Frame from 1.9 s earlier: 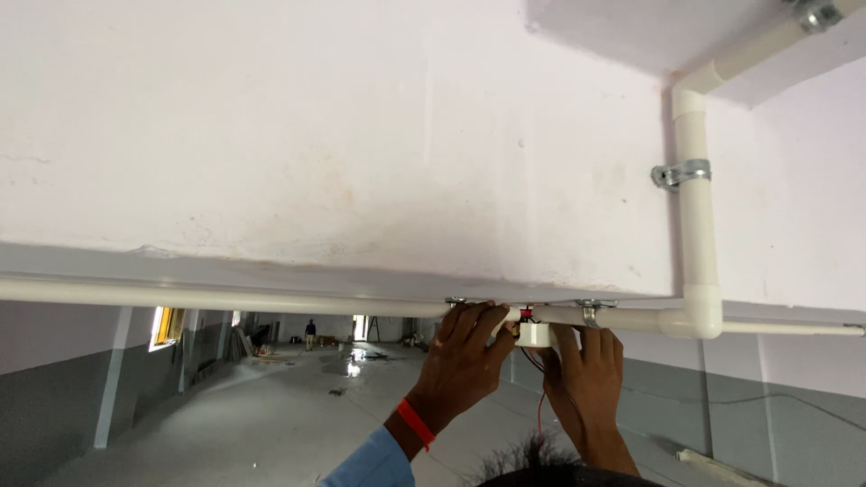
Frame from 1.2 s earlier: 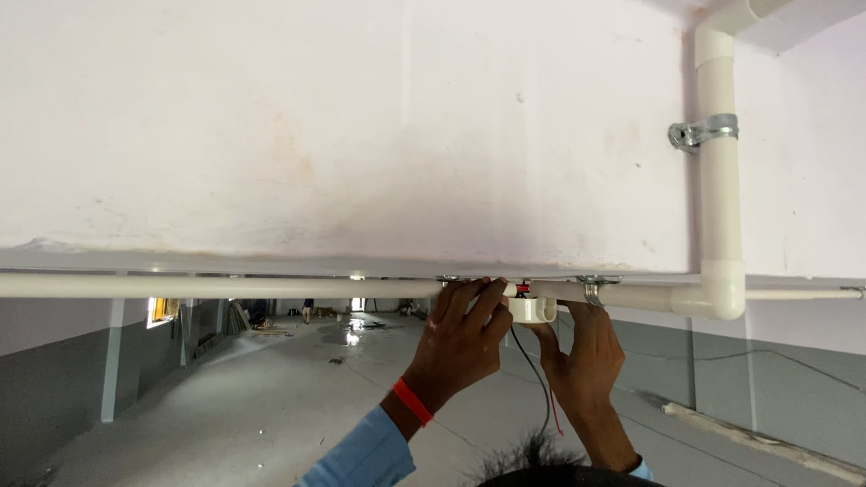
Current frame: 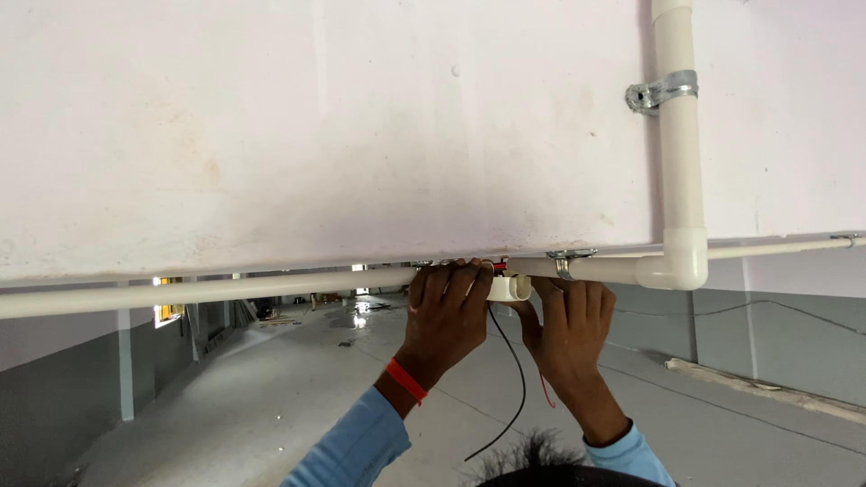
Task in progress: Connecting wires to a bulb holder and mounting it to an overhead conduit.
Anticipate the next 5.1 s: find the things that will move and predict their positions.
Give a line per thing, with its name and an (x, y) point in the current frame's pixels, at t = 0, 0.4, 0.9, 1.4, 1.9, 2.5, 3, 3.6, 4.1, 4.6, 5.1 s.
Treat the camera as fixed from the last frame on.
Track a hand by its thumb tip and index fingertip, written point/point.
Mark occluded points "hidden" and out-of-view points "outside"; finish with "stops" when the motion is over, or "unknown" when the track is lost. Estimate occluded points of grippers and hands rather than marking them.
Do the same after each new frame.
white plastic bulb holder box with wires: (507, 288) (511, 285) (510, 286) (514, 293) (516, 295) (516, 289) (517, 296) (518, 304) (516, 305) (509, 292) (520, 281)
left hand: (484, 285)/(485, 265) (481, 288)/(486, 267) (486, 289)/(488, 268) (482, 294)/(489, 270) (481, 295)/(490, 269) (486, 296)/(489, 267) (487, 300)/(490, 282) (485, 308)/(492, 290) (483, 311)/(494, 293) (481, 295)/(486, 278) (491, 284)/(497, 262)
right hand: (515, 292)/(539, 277) (517, 290)/(542, 267) (520, 295)/(538, 277) (521, 304)/(543, 274) (513, 301)/(538, 265) (520, 297)/(541, 269) (517, 305)/(539, 275) (516, 316)/(551, 275) (513, 322)/(532, 289) (516, 302)/(530, 273) (521, 290)/(537, 265)

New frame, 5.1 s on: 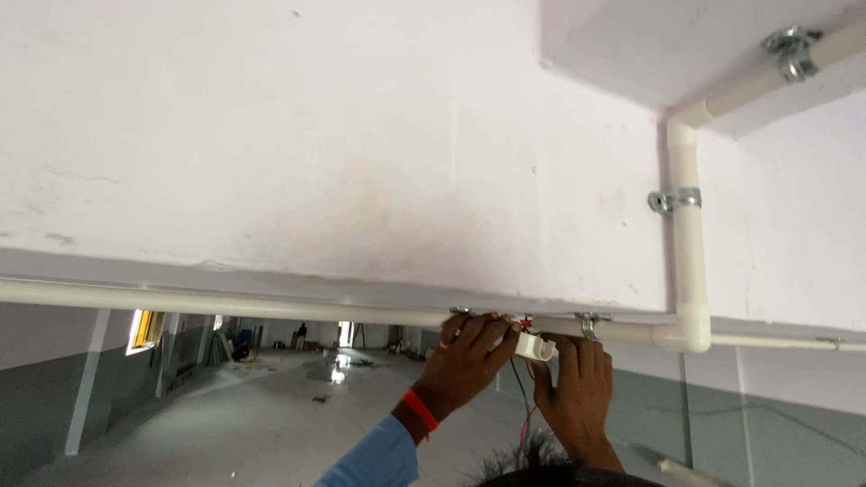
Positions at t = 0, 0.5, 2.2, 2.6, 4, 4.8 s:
white plastic bulb holder box with wires: (533, 348) (525, 341) (548, 399) (542, 378) (536, 370) (534, 369)
left hand: (506, 348)/(514, 328) (504, 349)/(505, 322) (509, 396)/(522, 382) (518, 384)/(521, 363) (514, 377)/(511, 355) (513, 378)/(514, 350)

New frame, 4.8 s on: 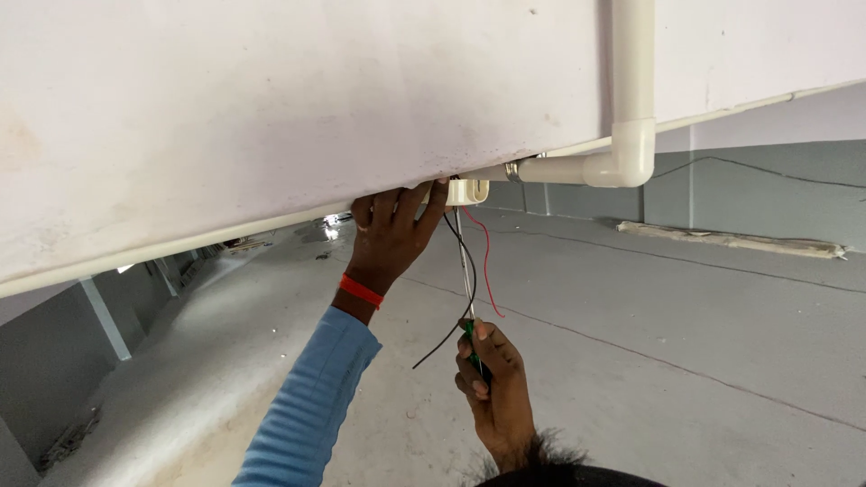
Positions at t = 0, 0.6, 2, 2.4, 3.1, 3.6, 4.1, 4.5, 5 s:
white plastic bulb holder box with wires: (467, 192) (464, 191) (444, 187) (443, 188) (448, 188) (428, 192) (426, 191) (432, 189) (443, 188)
green-handled screwdriver: (470, 304) (473, 288) (444, 291) (445, 290) (439, 288) (432, 275) (425, 282) (433, 279) (437, 276)
left hand: (447, 207)/(439, 176) (442, 205)/(436, 175) (432, 195)/(416, 165) (427, 198)/(410, 172) (411, 202)/(422, 170) (394, 200)/(400, 178) (406, 198)/(398, 174) (380, 203)/(397, 170) (396, 205)/(412, 173)
right hand: (484, 326)/(469, 341) (468, 313)/(458, 312) (467, 299)/(438, 323) (466, 301)/(443, 320) (460, 297)/(425, 318) (448, 301)/(426, 311) (447, 306)/(428, 330) (448, 302)/(437, 330) (450, 297)/(430, 316)

